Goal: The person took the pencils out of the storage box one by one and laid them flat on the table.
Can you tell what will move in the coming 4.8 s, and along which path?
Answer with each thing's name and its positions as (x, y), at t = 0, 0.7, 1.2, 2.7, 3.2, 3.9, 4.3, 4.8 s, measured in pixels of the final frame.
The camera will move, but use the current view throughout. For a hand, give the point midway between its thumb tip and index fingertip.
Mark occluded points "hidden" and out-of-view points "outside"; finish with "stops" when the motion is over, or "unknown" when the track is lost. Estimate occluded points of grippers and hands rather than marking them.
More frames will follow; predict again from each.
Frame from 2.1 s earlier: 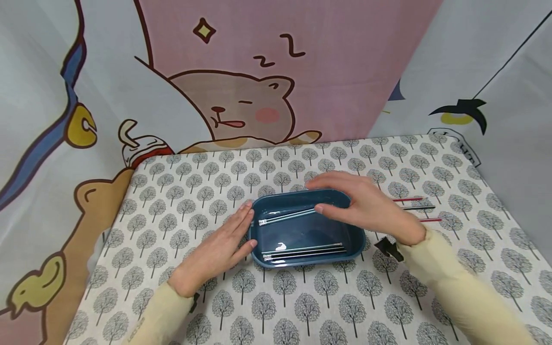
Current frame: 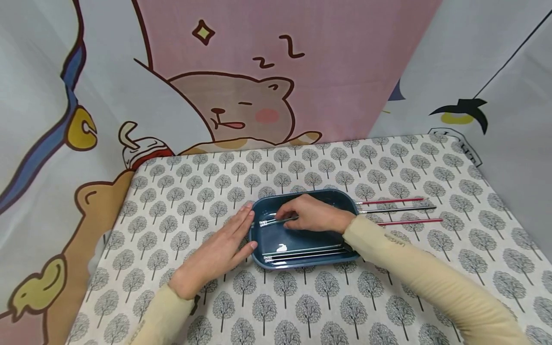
teal green paintbrush pencil: (294, 218) (296, 221) (297, 222) (299, 224) (298, 220) (297, 211) (302, 206) (307, 209)
right hand: (285, 224) (289, 227) (290, 226) (291, 229) (290, 225) (290, 214) (294, 211) (301, 213)

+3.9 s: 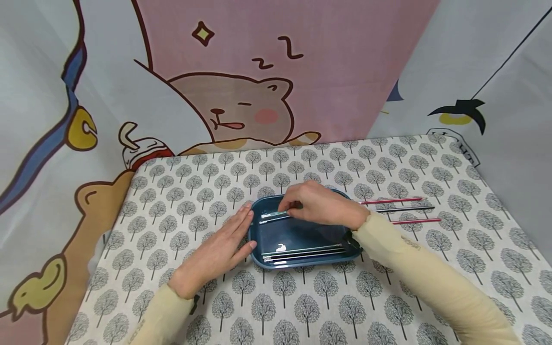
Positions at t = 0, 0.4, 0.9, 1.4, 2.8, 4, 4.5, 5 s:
teal green paintbrush pencil: (296, 211) (301, 206) (306, 208) (314, 205) (350, 193) (385, 180) (385, 182) (386, 186)
right hand: (289, 214) (292, 210) (300, 213) (309, 211) (344, 196) (374, 181) (375, 182) (376, 187)

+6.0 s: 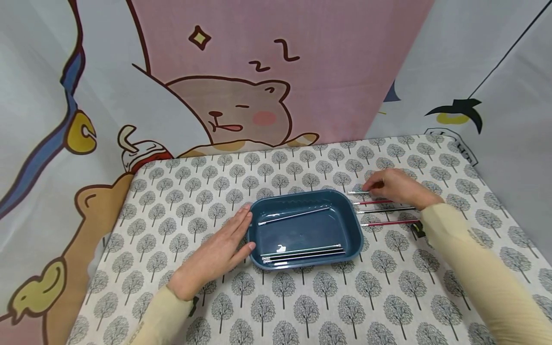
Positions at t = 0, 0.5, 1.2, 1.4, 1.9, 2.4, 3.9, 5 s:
right hand: (372, 193) (373, 194) (373, 191) (373, 182) (367, 171) (354, 174) (285, 206) (279, 224)

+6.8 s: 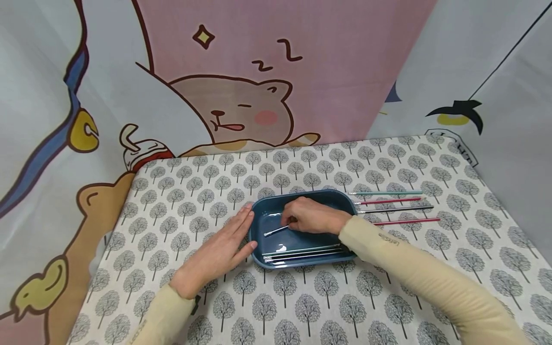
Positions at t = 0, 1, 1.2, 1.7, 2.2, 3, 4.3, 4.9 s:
dark blue paintbrush pencil: (298, 222) (298, 211) (299, 210) (301, 210) (305, 207) (325, 201) (379, 201) (400, 209)
right hand: (291, 228) (291, 217) (293, 215) (295, 215) (301, 213) (323, 204) (379, 205) (399, 212)

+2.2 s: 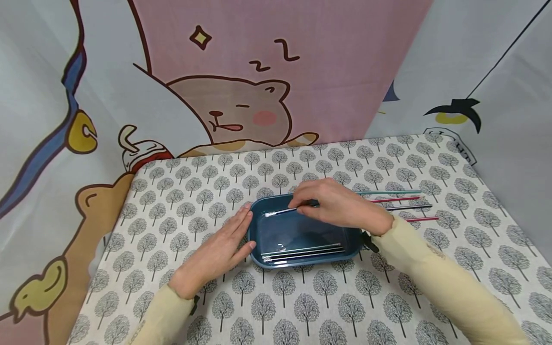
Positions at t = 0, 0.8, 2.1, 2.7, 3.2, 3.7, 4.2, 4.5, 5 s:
dark blue paintbrush pencil: (303, 207) (323, 201) (377, 200) (397, 208) (407, 216) (406, 221) (405, 224) stops
right hand: (299, 212) (321, 204) (376, 205) (397, 212) (407, 219) (403, 225) (397, 229) stops

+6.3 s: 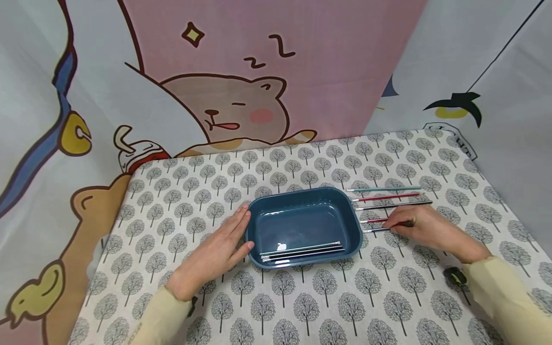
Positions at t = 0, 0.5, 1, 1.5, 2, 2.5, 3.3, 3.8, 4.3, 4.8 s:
right hand: (395, 230) (395, 231) (397, 227) (400, 208) (380, 207) (352, 219) (315, 232) (304, 238) (299, 245) (299, 249)

